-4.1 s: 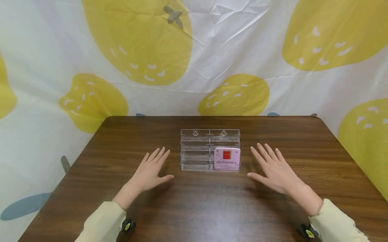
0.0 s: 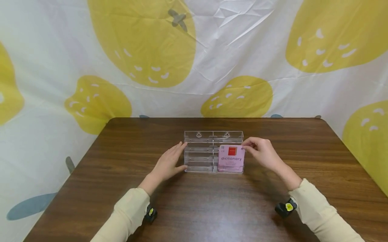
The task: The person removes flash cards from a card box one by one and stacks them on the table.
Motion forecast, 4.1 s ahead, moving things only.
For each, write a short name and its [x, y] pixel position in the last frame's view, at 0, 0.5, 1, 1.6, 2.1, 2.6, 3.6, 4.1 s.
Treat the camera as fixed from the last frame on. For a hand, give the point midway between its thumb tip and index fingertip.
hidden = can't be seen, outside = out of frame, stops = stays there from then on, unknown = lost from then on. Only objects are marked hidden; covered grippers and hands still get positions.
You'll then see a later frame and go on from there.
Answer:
pink dictionary flash card: [232, 156] [233, 154] [243, 161] [256, 174] [259, 189] [261, 198] [261, 203] [260, 203]
right hand: [242, 145] [244, 144] [253, 150] [264, 161] [265, 172] [267, 182] stops

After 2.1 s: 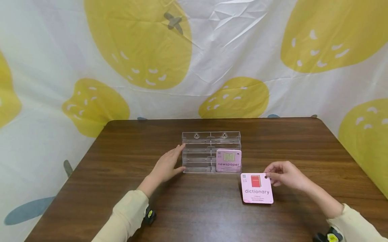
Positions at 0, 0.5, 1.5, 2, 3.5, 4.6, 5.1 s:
pink dictionary flash card: [256, 188] [259, 197] [258, 202] stops
right hand: [263, 172] [264, 181] [264, 186] [265, 184] [251, 162] [236, 151] [237, 150]

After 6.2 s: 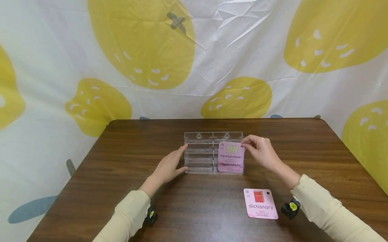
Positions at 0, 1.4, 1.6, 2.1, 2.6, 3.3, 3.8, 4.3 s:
pink newspaper flash card: [232, 153] [247, 167] [249, 170] [255, 181] [257, 193] [262, 199] [261, 202] [261, 203]
right hand: [242, 143] [255, 153] [257, 156] [262, 165] [264, 175] [267, 182] [265, 185] [265, 186]

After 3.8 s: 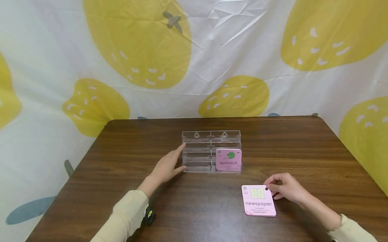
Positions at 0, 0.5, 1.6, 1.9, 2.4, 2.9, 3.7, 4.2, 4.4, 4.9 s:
right hand: [263, 184] [262, 184] [264, 175] [259, 171] [253, 162] [245, 150] [237, 147] stops

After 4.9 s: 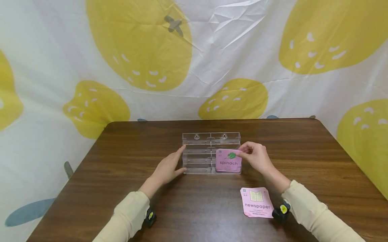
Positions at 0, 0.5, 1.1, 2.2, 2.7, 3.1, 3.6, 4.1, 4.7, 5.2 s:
pink spinach flash card: [229, 161] [230, 157] [232, 153] [242, 167] [248, 178] [251, 185] [256, 189] [256, 198] [257, 199] [257, 201]
right hand: [237, 151] [239, 148] [243, 144] [251, 154] [256, 163] [257, 170] [260, 174] [260, 181] [260, 182] [261, 178]

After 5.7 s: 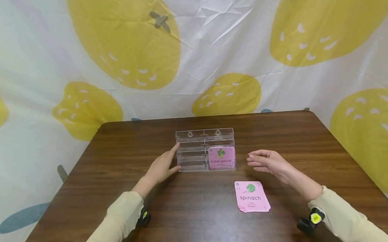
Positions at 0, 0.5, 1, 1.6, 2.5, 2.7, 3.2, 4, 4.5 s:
pink bitter gourd flash card: [221, 157] [221, 157] [221, 157] [221, 157] [222, 158] [221, 158] [223, 154] [226, 149] [240, 163]
right hand: [249, 155] [245, 149] [238, 146] [234, 145] [230, 146] [230, 146] [234, 144] [238, 139] [251, 149]

